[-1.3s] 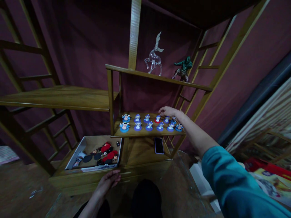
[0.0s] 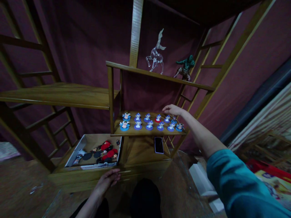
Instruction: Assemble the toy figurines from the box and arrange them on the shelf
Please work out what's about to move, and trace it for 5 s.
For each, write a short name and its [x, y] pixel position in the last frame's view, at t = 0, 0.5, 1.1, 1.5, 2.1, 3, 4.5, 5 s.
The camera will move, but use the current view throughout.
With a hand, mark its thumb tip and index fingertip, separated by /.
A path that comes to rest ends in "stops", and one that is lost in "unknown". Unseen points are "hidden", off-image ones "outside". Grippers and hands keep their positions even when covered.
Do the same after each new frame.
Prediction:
left hand: [120, 173]/[120, 171] [116, 172]/[116, 170] [115, 172]/[116, 171] [115, 172]/[116, 171] [115, 173]/[114, 171] [102, 178]/[103, 172] [79, 153]/[78, 150] unknown
right hand: [165, 113]/[163, 112] [161, 114]/[159, 113] [158, 121]/[156, 118] [158, 121]/[156, 118] [159, 119]/[156, 115] [132, 183]/[129, 177] [103, 166]/[102, 166] [111, 162]/[105, 165]

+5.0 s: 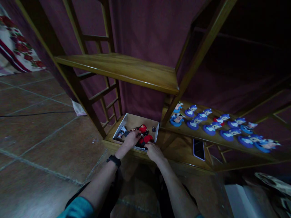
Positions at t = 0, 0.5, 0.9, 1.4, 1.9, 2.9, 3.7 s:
right hand: [149, 149]/[143, 149] [150, 150]/[145, 148] [142, 146]/[141, 149] [143, 144]/[142, 142] [153, 136]/[149, 132] [155, 134]/[151, 130] [155, 134]/[152, 129]

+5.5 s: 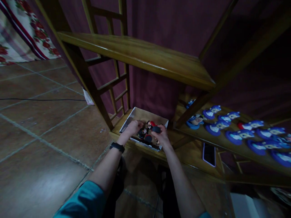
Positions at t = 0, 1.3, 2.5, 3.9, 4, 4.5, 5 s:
black toy figurine: hidden [143, 131] [156, 135] stops
right hand: [153, 132]/[157, 127] [155, 131]/[152, 128] [158, 138]/[159, 133] [156, 135]/[156, 130] stops

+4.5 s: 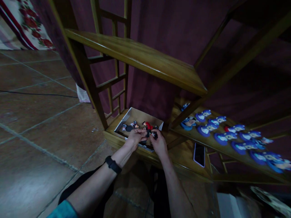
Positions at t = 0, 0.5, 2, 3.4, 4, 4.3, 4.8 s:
black toy figurine: [153, 134] [152, 135] [150, 131] [149, 133] [150, 158] [153, 165] [154, 172]
left hand: [149, 133]/[148, 132] [151, 133]/[149, 134] [147, 133]/[147, 132] [147, 136]/[145, 133] [149, 164]/[146, 155] [151, 174]/[149, 164] [153, 175]/[151, 167]
right hand: [152, 136]/[151, 132] [152, 137]/[151, 132] [152, 134]/[152, 130] [150, 137]/[150, 134] [150, 164]/[150, 159] [153, 174]/[153, 167] [155, 176]/[155, 169]

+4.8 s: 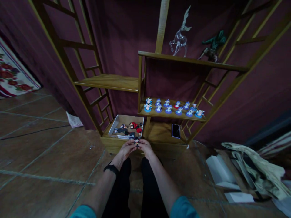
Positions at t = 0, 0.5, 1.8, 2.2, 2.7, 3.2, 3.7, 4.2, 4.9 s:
black toy figurine: [137, 142] [138, 142] [136, 140] [137, 139] [137, 140] [136, 140] [136, 140] [136, 141] [131, 139]

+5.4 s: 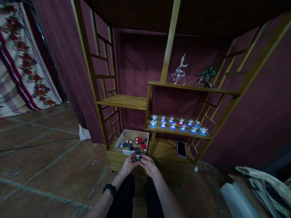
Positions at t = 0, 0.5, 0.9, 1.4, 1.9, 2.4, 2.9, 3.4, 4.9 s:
black toy figurine: [137, 155] [137, 157] [138, 156] [139, 157] [138, 158] [140, 158] [141, 158] [143, 158] [138, 157]

